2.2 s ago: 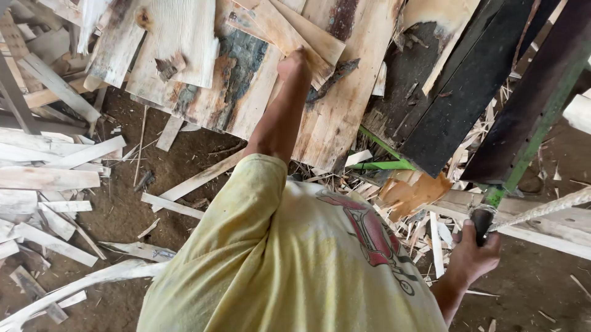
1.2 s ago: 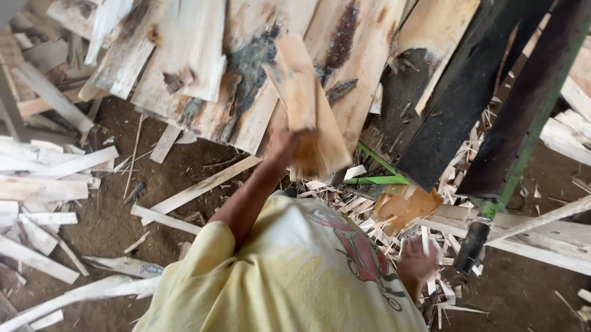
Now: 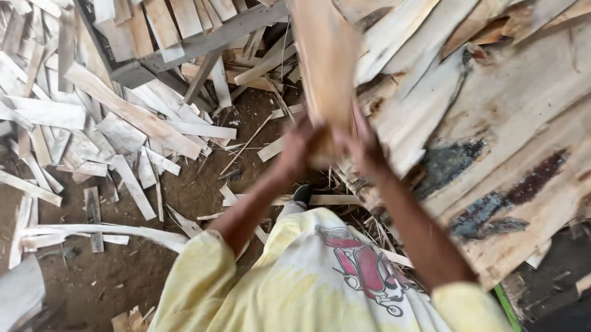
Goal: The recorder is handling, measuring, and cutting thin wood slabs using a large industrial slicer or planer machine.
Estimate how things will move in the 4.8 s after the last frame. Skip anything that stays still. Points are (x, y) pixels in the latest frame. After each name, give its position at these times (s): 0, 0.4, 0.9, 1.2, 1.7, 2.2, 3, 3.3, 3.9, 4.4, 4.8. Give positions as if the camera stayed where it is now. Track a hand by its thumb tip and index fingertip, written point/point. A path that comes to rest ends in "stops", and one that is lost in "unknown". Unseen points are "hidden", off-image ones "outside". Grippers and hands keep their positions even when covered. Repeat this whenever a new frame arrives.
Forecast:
veneer sheet with gray bark patch: (480, 129) (480, 129) (480, 129) (480, 129) (539, 129) (572, 116) (543, 136) (575, 145) stops
wide veneer sheet with red-blue bark streak: (531, 189) (531, 189) (531, 189) (531, 189) (531, 189) (531, 189) (531, 189) (531, 189) outside outside outside
left hand: (322, 123)/(325, 118) (311, 98)/(308, 88) (386, 143)/(393, 111) (400, 140)/(394, 102) (382, 111)/(371, 85) (370, 114)/(354, 83) (352, 98)/(341, 92) (368, 108)/(357, 86) (444, 229)/(468, 201) (457, 229)/(482, 203) (451, 256)/(496, 247)
right hand: (338, 126)/(353, 91) (323, 145)/(330, 115) (416, 200)/(442, 193) (421, 213)/(448, 215) (434, 199)/(435, 196) (437, 195)/(447, 192) (442, 197)/(447, 196) (487, 261)/(517, 280) (498, 281)/(519, 301) (530, 292)/(521, 305) outside

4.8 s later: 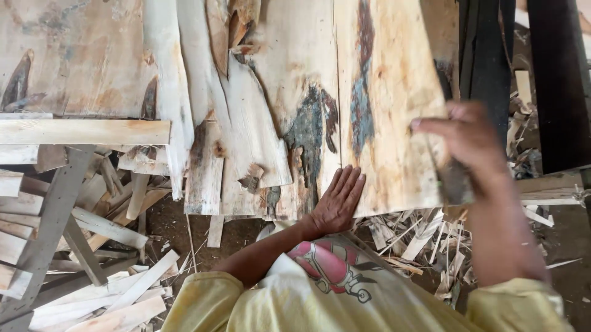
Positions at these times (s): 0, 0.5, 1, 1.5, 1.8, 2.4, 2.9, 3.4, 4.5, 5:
veneer sheet with gray bark patch: (295, 97) (295, 97) (295, 97) (297, 117) (299, 109) (185, 142) (39, 129) (53, 122) (82, 97) (82, 97)
wide veneer sheet with red-blue bark streak: (388, 92) (409, 93) (375, 108) (372, 114) (372, 114) (372, 114) (372, 114) (372, 114) (372, 114) (396, 125)
left hand: (356, 208)/(362, 175) (375, 224)/(381, 172) (260, 179)/(232, 167) (217, 184)/(206, 187) (230, 197)/(227, 199) (255, 213)/(260, 210) (224, 204)/(238, 205) (225, 202)/(234, 201) (275, 186)/(271, 181) (256, 182)/(256, 182)
right hand: (417, 124)/(443, 135) (496, 132)/(498, 136) (437, 163)/(450, 149) (341, 159)/(346, 151) (343, 149)/(347, 137) (196, 103)/(205, 94) outside/(15, 119) (250, 128)/(261, 104) (339, 154)/(360, 143) (418, 188)/(453, 191)

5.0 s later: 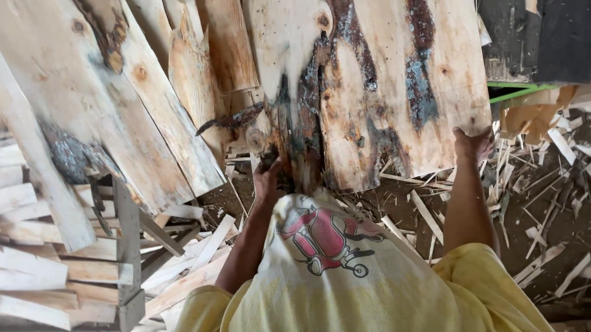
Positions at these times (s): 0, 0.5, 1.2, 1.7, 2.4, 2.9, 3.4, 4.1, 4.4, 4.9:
wide veneer sheet with red-blue bark streak: (425, 65) (410, 61) (429, 55) (428, 82) (457, 82) stops
narrow veneer slab with an edge knot: (291, 41) (273, 46) (282, 41) (293, 57) (295, 68) (292, 66) (305, 39) (384, 98) (393, 102) (390, 80)
left hand: (279, 160)/(278, 159) (266, 157)/(268, 159) (282, 167)/(271, 163) (279, 186)/(275, 186) (296, 176)/(295, 184) (295, 176)/(294, 184) (311, 201)/(287, 181) (320, 161)/(318, 154) (357, 135)/(356, 135) (369, 113)/(368, 106)
right hand: (454, 129)/(496, 125) (466, 124)/(483, 123) (476, 126)/(501, 113) (475, 171)/(493, 171) (318, 118)/(330, 109) (317, 107)/(326, 102) (314, 83)/(326, 75) (428, 166)/(449, 151) (432, 200)/(455, 187) (379, 204)/(397, 178)

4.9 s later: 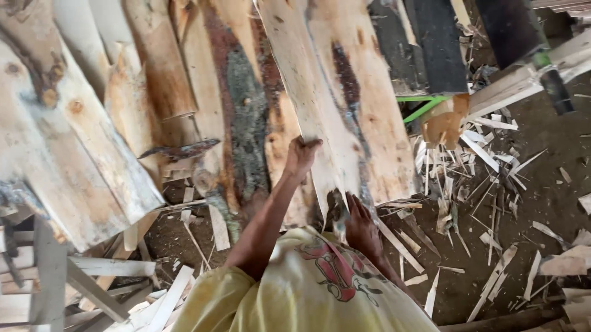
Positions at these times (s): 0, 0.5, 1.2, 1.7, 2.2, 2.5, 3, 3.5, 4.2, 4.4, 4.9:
green cutter blade lever with black handle: (513, 28) (513, 28) (513, 28) (513, 28) (513, 28) (513, 28) (513, 28) (513, 28) (483, 43) (488, 39) (439, 70)
narrow veneer slab with an edge knot: (314, 106) (385, 69) (380, 71) (364, 63) (347, 80) (378, 74) (379, 92) (395, 103) (398, 73) (406, 65) (386, 79)
left hand: (317, 142)/(316, 137) (463, 38)/(426, 57) (360, 115)/(351, 115) (338, 109)/(334, 111) (327, 150)/(323, 148) (353, 143)/(346, 143) (370, 169)/(362, 164) (385, 177)/(374, 176) (379, 124)/(370, 122) (387, 105)/(377, 108) (378, 133)/(370, 130)
right hand: (342, 221)/(352, 194) (388, 144)/(382, 142) (383, 126)/(368, 124) (406, 157)/(393, 159) (375, 121)/(365, 122) (411, 108)/(401, 109) (402, 144)/(397, 150) (413, 157)/(407, 158) (498, 125)/(494, 116) (501, 123)/(500, 111) (447, 157)/(453, 145)

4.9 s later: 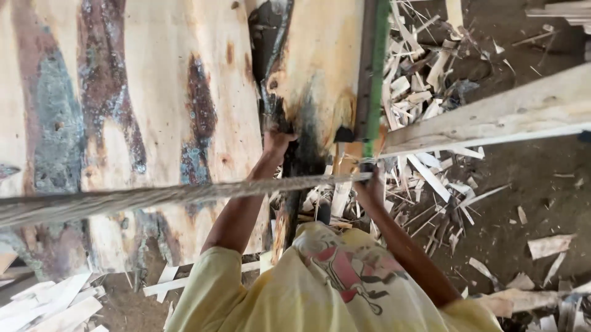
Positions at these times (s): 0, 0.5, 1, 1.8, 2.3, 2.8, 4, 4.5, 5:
green cutter blade lever with black handle: (372, 74) (399, 72) (408, 76) (406, 86) (401, 83) (405, 63) stops
narrow veneer slab with an edge knot: (316, 69) (285, 77) (288, 62) (229, 50) (210, 59) (276, 69) (233, 14) (321, 68) (322, 66)
left hand: (295, 136)/(288, 130) (252, 141)/(241, 128) (305, 136)/(298, 111) (220, 19)/(225, 12) (163, 95)/(167, 80) (205, 172)/(211, 150) outside (294, 95)/(291, 84) (299, 84)/(297, 82)
right hand: (358, 181)/(373, 167) (378, 175)/(386, 168) (383, 166)/(391, 157) (373, 171)/(383, 160) (375, 172)/(383, 162) (341, 201)/(351, 183) (285, 160)/(288, 134) (344, 179)/(358, 170) (382, 167)/(368, 162)

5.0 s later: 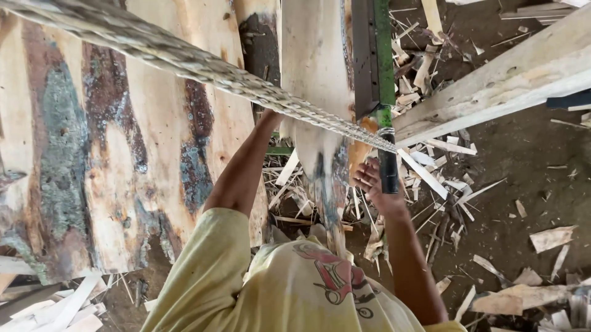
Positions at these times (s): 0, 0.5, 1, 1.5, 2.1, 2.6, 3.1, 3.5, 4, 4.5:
green cutter blade lever with black handle: (374, 57) (380, 62) (369, 91) (364, 80) (364, 94) (392, 103) (377, 100) (374, 90) (365, 114) (366, 118)
narrow veneer slab with an edge knot: (316, 74) (322, 69) (330, 90) (310, 82) (189, 82) (224, 77) (213, 76) (194, 86) (297, 125) (297, 132)
left hand: (296, 93)/(294, 91) (292, 88)/(290, 74) (297, 98)/(294, 82) (291, 87)/(294, 84) (246, 101)/(241, 104) (279, 102)/(275, 103) (301, 104)/(296, 105) (272, 117)/(277, 117) (260, 163)/(257, 159) (272, 175)/(270, 169)
right hand: (382, 161)/(369, 159) (385, 173)/(397, 139) (351, 190)/(368, 173) (367, 188)/(376, 172) (364, 181)/(373, 167) (390, 188)/(401, 168) (364, 188)/(381, 169) (370, 186)/(379, 177) (384, 176)/(380, 171) (330, 207)/(328, 201)

